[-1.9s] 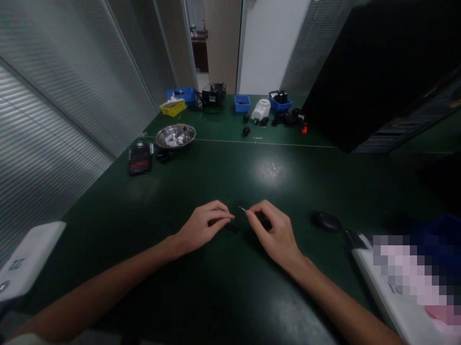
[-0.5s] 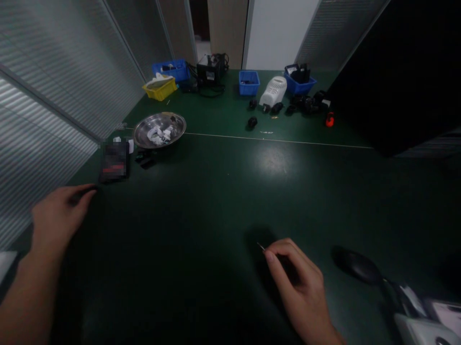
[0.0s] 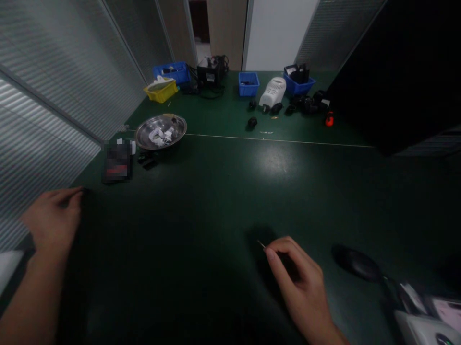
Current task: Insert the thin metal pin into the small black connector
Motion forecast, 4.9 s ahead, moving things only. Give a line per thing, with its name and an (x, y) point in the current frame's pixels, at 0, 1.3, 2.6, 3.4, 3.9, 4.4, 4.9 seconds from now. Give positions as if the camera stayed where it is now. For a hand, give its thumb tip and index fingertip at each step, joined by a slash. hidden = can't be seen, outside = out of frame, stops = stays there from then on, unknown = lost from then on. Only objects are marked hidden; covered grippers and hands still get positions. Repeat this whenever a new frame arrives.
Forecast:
thin metal pin tool with black handle: (274, 256) (269, 259) (255, 265) (253, 265) (256, 263) (253, 261) (250, 264)
small black connector: hidden (236, 242) (235, 255) (237, 258) (233, 252) (233, 252) (234, 255)
left hand: (83, 195)/(81, 190) (216, 244)/(232, 236) (232, 259)/(243, 249) (237, 265)/(245, 256) (234, 257)/(242, 247) (235, 257)/(241, 251) (237, 260)/(243, 253)
right hand: (269, 254)/(267, 260) (265, 258)/(261, 263) (254, 265)/(247, 265) (249, 265)/(245, 268) (256, 262)/(251, 265) (252, 259)/(248, 263) (248, 261)/(244, 263)

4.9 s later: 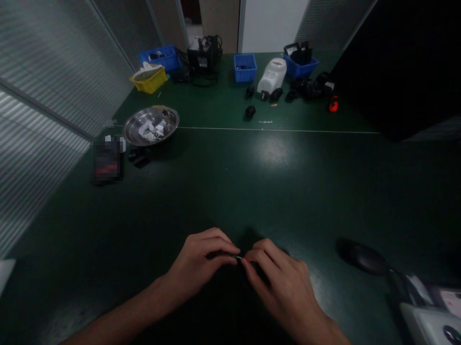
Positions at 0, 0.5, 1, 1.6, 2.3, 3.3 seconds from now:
thin metal pin tool with black handle: (251, 265) (252, 261) (254, 264) (258, 272) (265, 278) (263, 273)
small black connector: (234, 257) (236, 254) (234, 250) (234, 258) (82, 196) hidden
left hand: (237, 261)/(243, 254) (233, 256)/(241, 253) (227, 240)/(239, 238) (233, 268)/(241, 258) (82, 202)/(82, 193) unknown
right hand: (248, 262)/(245, 263) (249, 259)/(247, 263) (250, 263)/(247, 262) (252, 271)/(249, 268) (258, 275)/(255, 273) (258, 271)/(254, 273)

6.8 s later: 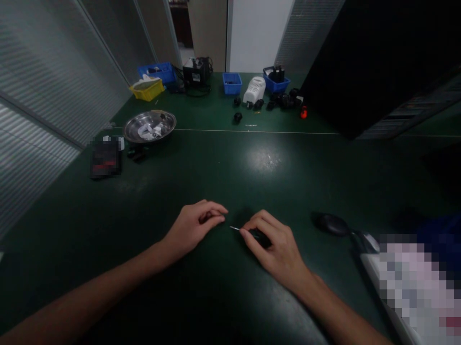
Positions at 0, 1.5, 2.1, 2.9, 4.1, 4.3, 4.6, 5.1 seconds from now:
small black connector: (226, 218) (229, 227) (226, 225) (229, 219) hidden hidden hidden hidden
flat black case with red stripe: (105, 159) (105, 159) (105, 159) (105, 159) (108, 150) stops
left hand: (221, 219)/(226, 213) (227, 232)/(235, 226) (226, 220)/(231, 221) (223, 227)/(231, 220) (124, 164)/(120, 159) stops

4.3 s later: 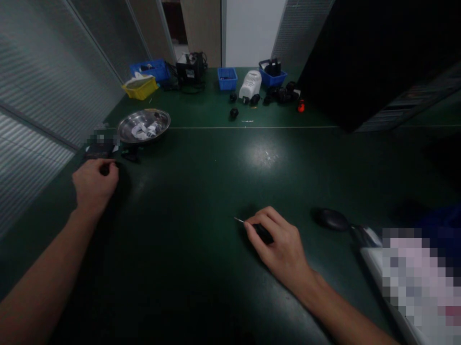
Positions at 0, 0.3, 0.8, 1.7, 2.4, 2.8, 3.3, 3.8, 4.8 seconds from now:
thin metal pin tool with black handle: (254, 228) (254, 228) (255, 228) (253, 229) (249, 233) (248, 233) (244, 235) (248, 234) (251, 231)
small black connector: hidden hidden hidden (229, 224) (225, 225) (226, 225) (229, 230) (230, 227) (220, 216)
flat black case with red stripe: (100, 150) (99, 150) (99, 150) (96, 161) stops
left hand: (118, 165)/(114, 161) (115, 165)/(113, 159) (117, 165)/(113, 162) (222, 231)/(236, 220) (226, 229)/(233, 224) (226, 230)/(234, 224) (227, 232)/(235, 226) (225, 231)/(235, 225) (216, 227)/(223, 219)
right hand: (251, 225)/(247, 227) (251, 225)/(247, 227) (251, 224)/(247, 228) (250, 225)/(246, 228) (244, 231)/(241, 233) (243, 232)/(241, 233) (238, 235)/(236, 236) (243, 232)/(240, 233) (247, 227)/(245, 232)

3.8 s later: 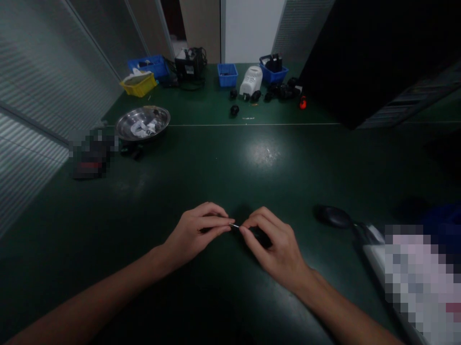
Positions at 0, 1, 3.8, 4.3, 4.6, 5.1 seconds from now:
small black connector: (232, 225) (221, 214) hidden hidden hidden hidden
left hand: (228, 229)/(237, 223) (218, 225)/(225, 217) unknown

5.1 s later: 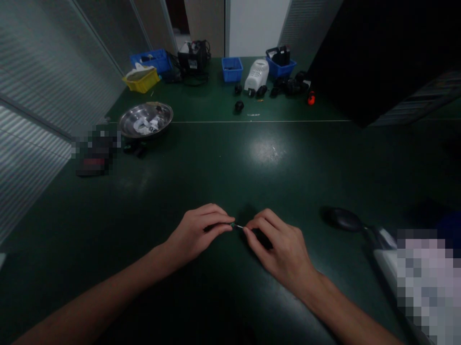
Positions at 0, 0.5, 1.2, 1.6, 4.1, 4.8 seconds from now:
small black connector: hidden hidden hidden hidden (118, 180) (232, 217)
left hand: (229, 228)/(237, 222) (232, 233)/(241, 227) (226, 217)/(234, 214) (232, 233)/(237, 226) (131, 189)/(134, 182) (229, 223)/(238, 213)
right hand: (249, 230)/(246, 232) (244, 233)/(243, 233) (245, 233)/(244, 234) (255, 224)/(254, 227) (257, 224)/(255, 227) (254, 225)/(251, 229)

